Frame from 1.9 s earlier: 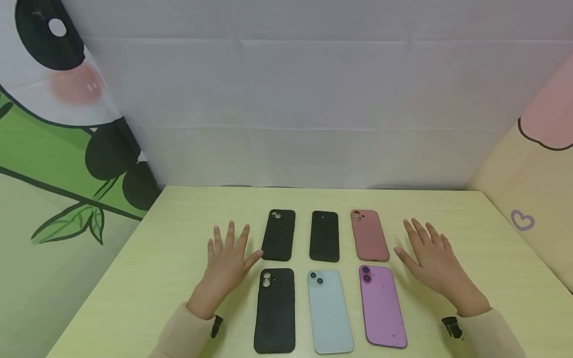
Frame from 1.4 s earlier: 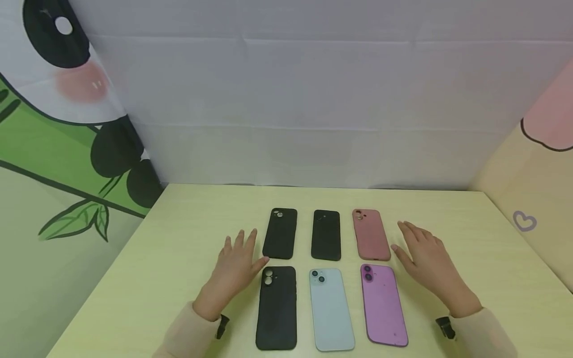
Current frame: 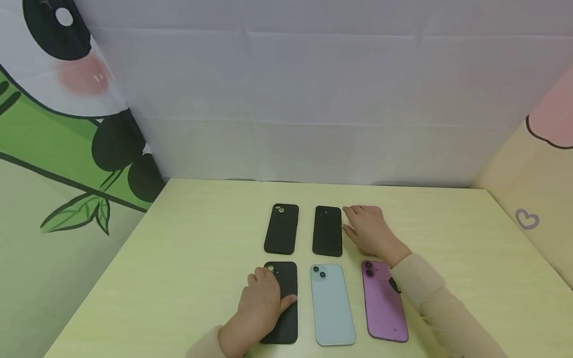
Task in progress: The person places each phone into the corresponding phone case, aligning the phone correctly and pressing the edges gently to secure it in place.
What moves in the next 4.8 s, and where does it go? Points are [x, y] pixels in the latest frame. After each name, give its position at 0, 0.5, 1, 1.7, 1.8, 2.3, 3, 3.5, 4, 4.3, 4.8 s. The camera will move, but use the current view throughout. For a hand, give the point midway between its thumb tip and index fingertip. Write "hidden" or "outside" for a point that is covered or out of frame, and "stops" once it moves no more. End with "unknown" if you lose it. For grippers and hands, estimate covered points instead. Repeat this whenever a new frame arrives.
left hand: [272, 286] [275, 288] [274, 285] [274, 284] [274, 284] [274, 282] [270, 278] [269, 278] [270, 277] [268, 272] [269, 264]
right hand: [336, 217] [326, 220] [322, 222] [318, 220] [318, 220] [320, 219] [321, 213] [326, 210] stops

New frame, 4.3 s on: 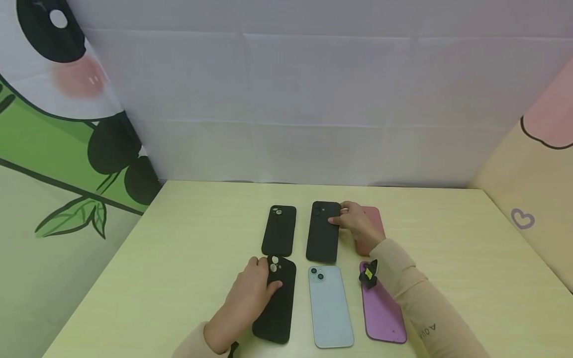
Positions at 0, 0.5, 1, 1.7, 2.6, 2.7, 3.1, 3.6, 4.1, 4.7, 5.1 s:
black phone case: [276, 300] [276, 299] [277, 289] [285, 264] [306, 241] [307, 241] [309, 244] [310, 254] [306, 263] [306, 263] [310, 257]
black phone: [323, 232] [323, 230] [322, 231] [322, 230] [323, 235] [323, 235] [320, 240] [313, 252] [307, 263] [307, 263] [310, 257]
left hand: [267, 274] [267, 267] [264, 256] [262, 240] [278, 219] [280, 219] [282, 221] [282, 234] [280, 242] [281, 242] [285, 237]
right hand: [325, 214] [324, 210] [327, 209] [326, 210] [322, 213] [321, 214] [319, 219] [316, 229] [313, 237] [313, 237] [316, 232]

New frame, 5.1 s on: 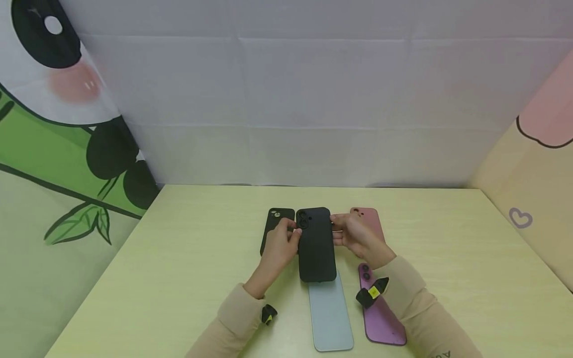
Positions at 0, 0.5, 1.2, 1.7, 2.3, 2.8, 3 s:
black phone case: [316, 245] [321, 231] [326, 220] [331, 214] [333, 217] [334, 218] [332, 222]
black phone: [317, 244] [321, 231] [326, 220] [331, 214] [333, 217] [334, 218] [332, 222]
left hand: [291, 227] [296, 220] [302, 210] [308, 203] [305, 190] stops
right hand: [320, 220] [318, 205] [322, 196] [326, 190] [325, 193] stops

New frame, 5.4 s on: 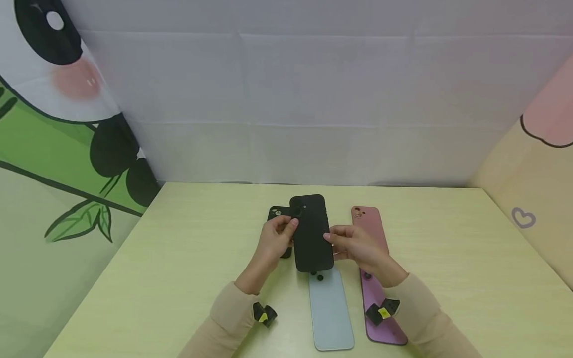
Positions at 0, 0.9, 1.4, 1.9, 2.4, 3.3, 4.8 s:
black phone case: [312, 234] [312, 230] [310, 228] [315, 219] [320, 221] [314, 225] [316, 225]
black phone: [312, 234] [312, 230] [310, 228] [315, 219] [320, 221] [314, 225] [316, 225]
left hand: [290, 221] [290, 217] [288, 215] [294, 210] [302, 216] [296, 220] [298, 221]
right hand: [315, 238] [313, 249] [313, 253] [321, 245] [324, 243] [317, 252] [322, 256]

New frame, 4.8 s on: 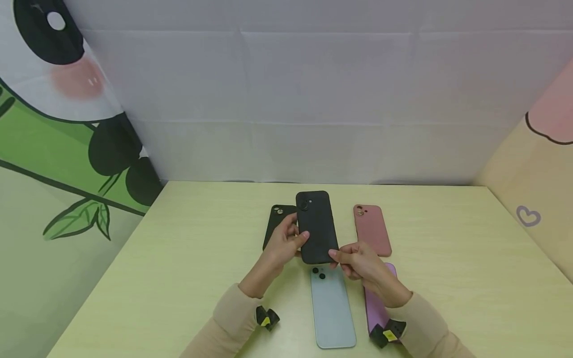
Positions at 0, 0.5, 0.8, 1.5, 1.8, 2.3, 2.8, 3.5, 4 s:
black phone case: [317, 228] [316, 228] [315, 227] [315, 228] [313, 227] [318, 220] [324, 222] [338, 230] [341, 232]
black phone: [317, 228] [316, 228] [315, 227] [315, 228] [313, 227] [318, 220] [324, 222] [338, 230] [341, 232]
left hand: [299, 223] [298, 224] [297, 225] [297, 226] [296, 228] [301, 223] [292, 209] [308, 226] [312, 230]
right hand: [323, 260] [321, 259] [320, 258] [321, 258] [322, 253] [336, 232] [343, 217] [354, 211] [356, 206]

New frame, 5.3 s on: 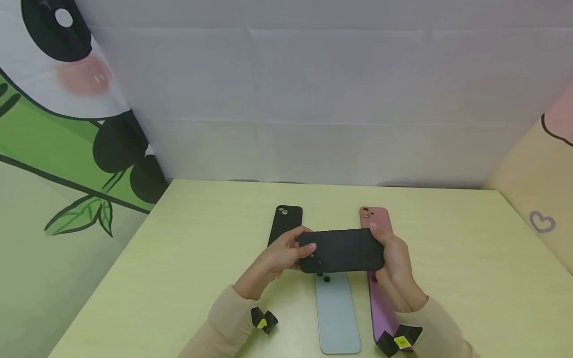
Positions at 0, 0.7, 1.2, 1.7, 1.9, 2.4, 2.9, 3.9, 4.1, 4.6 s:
black phone case: [341, 251] [323, 246] [323, 242] [328, 233] [329, 232] [333, 234] [334, 235] [331, 240] stops
black phone: [341, 251] [323, 246] [323, 242] [328, 233] [329, 232] [333, 234] [334, 235] [331, 240] stops
left hand: [308, 243] [289, 227] [293, 223] [301, 216] [304, 214] [309, 218] [310, 222] [310, 232] [312, 233] [316, 231]
right hand: [359, 226] [343, 239] [339, 251] [338, 248] [335, 248] [335, 250] [338, 252] [335, 263] stops

